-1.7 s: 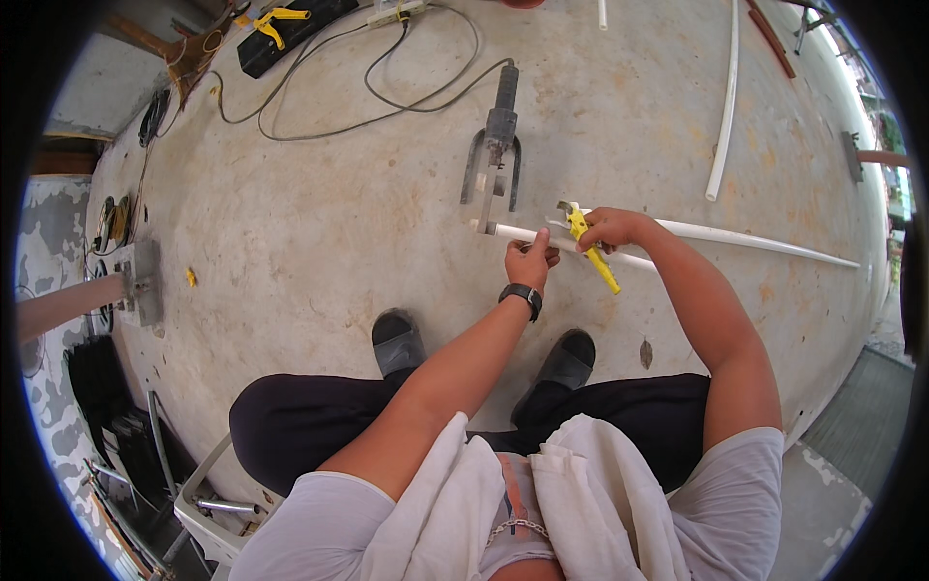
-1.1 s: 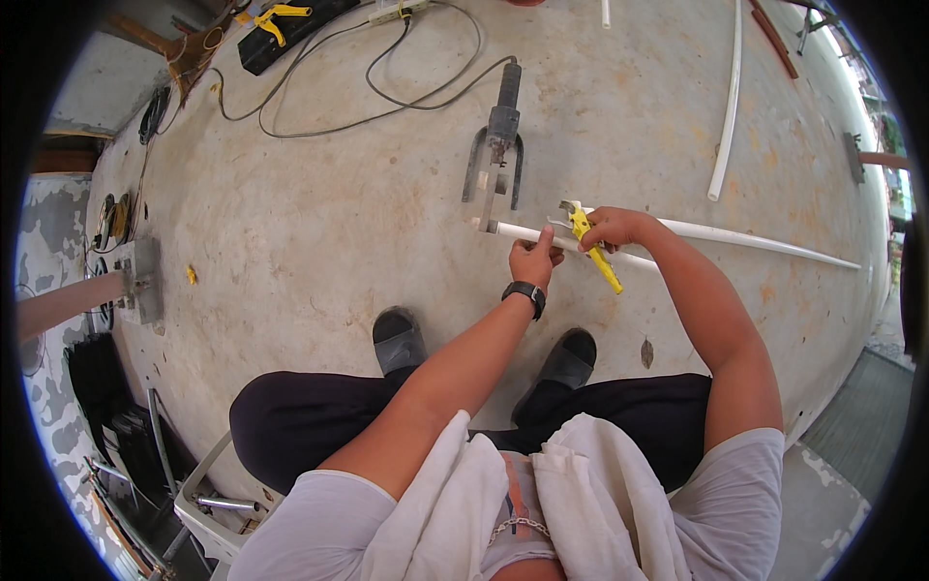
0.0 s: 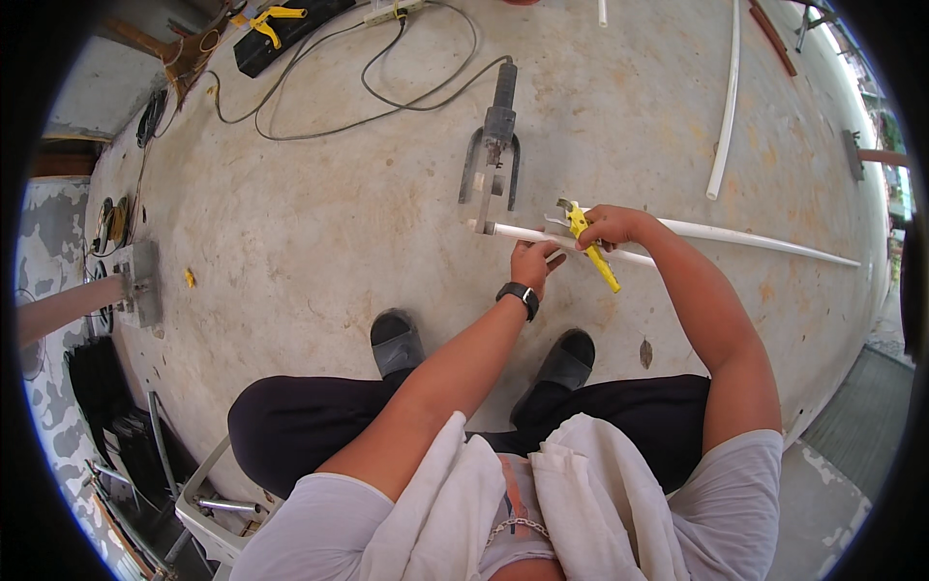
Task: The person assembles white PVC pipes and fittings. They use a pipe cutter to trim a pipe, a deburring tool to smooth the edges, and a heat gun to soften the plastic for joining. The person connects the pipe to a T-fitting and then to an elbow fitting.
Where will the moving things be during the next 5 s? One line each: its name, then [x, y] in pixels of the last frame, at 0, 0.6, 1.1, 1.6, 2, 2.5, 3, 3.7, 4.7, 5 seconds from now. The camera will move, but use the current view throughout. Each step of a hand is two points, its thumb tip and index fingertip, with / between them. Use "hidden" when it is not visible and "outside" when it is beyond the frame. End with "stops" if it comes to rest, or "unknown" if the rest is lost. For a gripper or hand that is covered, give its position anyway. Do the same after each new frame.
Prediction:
short white plastic pipe: [572, 244] [572, 247] [571, 245] [571, 245] [570, 245] [573, 246] [570, 245] [573, 246] [598, 187] [596, 179]
yellow pipe cutter: [586, 241] [586, 240] [586, 239] [586, 239] [582, 241] [586, 242] [586, 243] [589, 244] [661, 179] [648, 175]
left hand: [549, 237]/[544, 229] [545, 229]/[543, 236] [550, 240]/[544, 231] [549, 230]/[547, 235] [546, 237]/[544, 227] [551, 225]/[548, 236] [541, 232]/[543, 230] [546, 232]/[549, 234] [597, 146]/[599, 164] [596, 142]/[604, 156]
right hand: [578, 248]/[587, 243] [578, 247]/[584, 241] [577, 245]/[585, 240] [576, 245]/[584, 241] [575, 247]/[582, 241] [577, 249]/[584, 241] [579, 250]/[586, 243] [582, 251]/[591, 244] [646, 164]/[639, 142] [627, 159]/[631, 153]

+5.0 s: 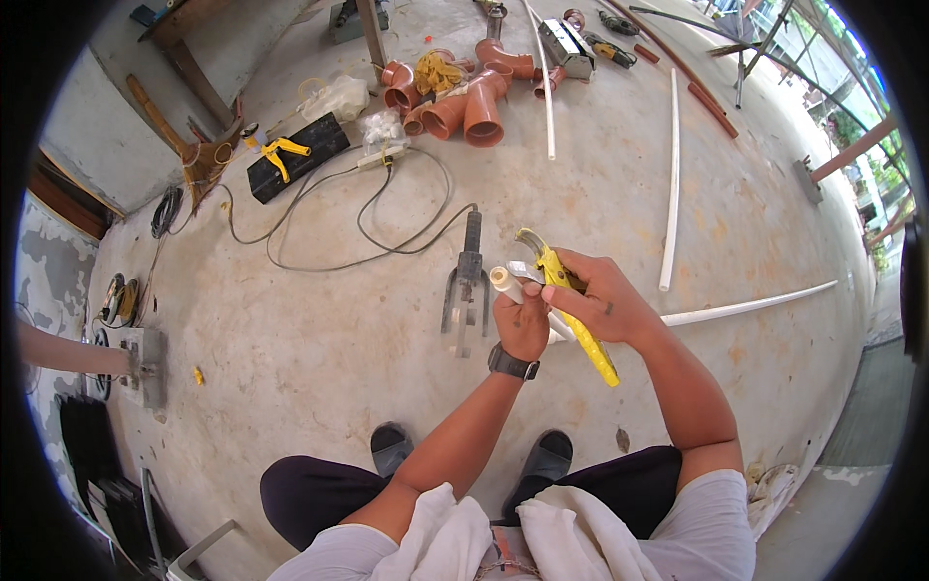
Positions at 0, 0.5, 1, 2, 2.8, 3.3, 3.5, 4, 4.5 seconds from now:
short white plastic pipe: [536, 306] [535, 305] [546, 211] [389, 285] [387, 266] [390, 272] stops
yellow pipe cutter: [568, 298] [576, 300] [699, 235] [506, 271] [530, 274] [516, 286] [513, 291] [500, 278] [504, 275]
left hand: [531, 280]/[541, 288] [542, 276]/[546, 287] [637, 215]/[597, 200] [440, 266]/[423, 244] [402, 252]/[423, 248] [403, 258]/[428, 257] [404, 257]/[427, 260] [401, 260]/[419, 254] [414, 256]/[421, 249]
right hand: [548, 291]/[556, 284] [558, 292]/[568, 287] [691, 241]/[696, 176] [490, 272]/[510, 206] [495, 238]/[510, 277] [479, 252]/[500, 292] [480, 261]/[502, 289] [476, 280]/[503, 256] [483, 277]/[509, 239]

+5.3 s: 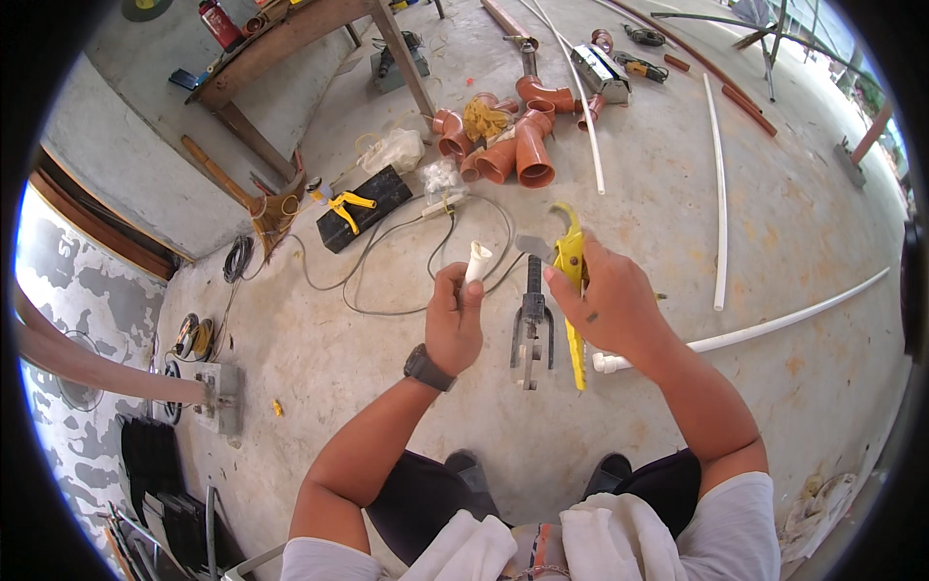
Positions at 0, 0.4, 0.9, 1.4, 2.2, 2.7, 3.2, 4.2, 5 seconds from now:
short white plastic pipe: [462, 302] [447, 317] [446, 319] [441, 321] stops
yellow pipe cutter: [570, 282] [585, 323] [583, 331] [564, 338] [557, 321] [552, 322] [549, 323] [550, 322] [549, 315]
left hand: [478, 285]/[472, 272] [485, 312]/[492, 300] [484, 316]/[493, 302] [489, 308]/[490, 299] [500, 305]/[492, 288] [497, 306]/[488, 289] [494, 305]/[485, 289] [494, 304]/[486, 289] [488, 299]/[483, 286]
right hand: [550, 279]/[575, 252] [548, 295]/[543, 336] [543, 303]/[539, 344] [537, 316]/[556, 338] [539, 318]/[550, 313] [534, 317]/[544, 310] [533, 320]/[545, 313] [532, 318]/[545, 311] [531, 314]/[545, 298]

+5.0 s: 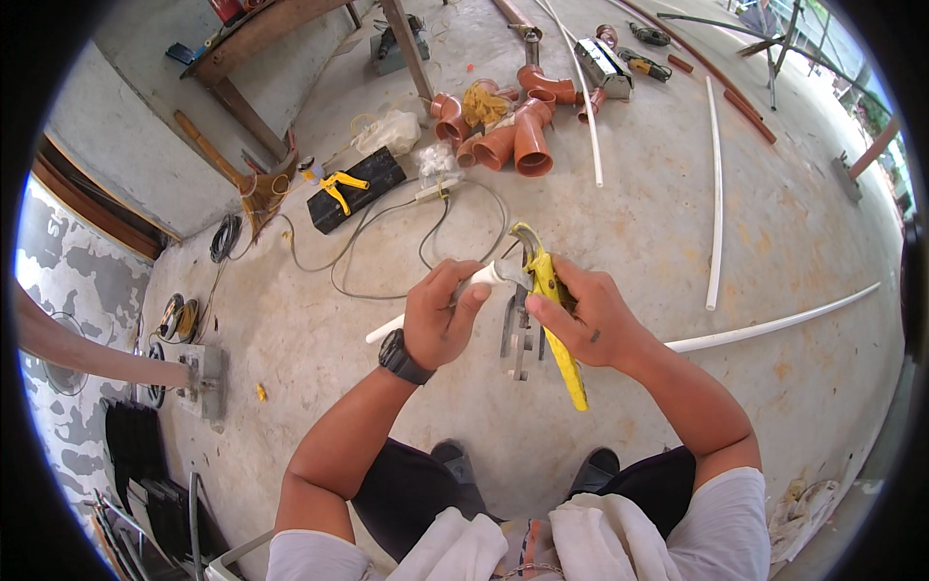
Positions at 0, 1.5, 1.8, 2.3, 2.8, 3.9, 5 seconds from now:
yellow pipe cutter: [550, 305] [550, 307] [550, 307] [555, 303] [559, 306] [557, 308] [610, 419]
left hand: [487, 286]/[482, 272] [488, 291]/[483, 273] [490, 293]/[483, 273] [496, 294]/[487, 273] [489, 287]/[482, 269] [499, 281]/[487, 265] [436, 252]/[426, 231]
right hand: [532, 303]/[546, 287] [531, 305]/[548, 296] [531, 306]/[551, 296] [535, 303]/[558, 290] [537, 289]/[556, 292] [539, 283]/[539, 296] [608, 422]/[618, 409]

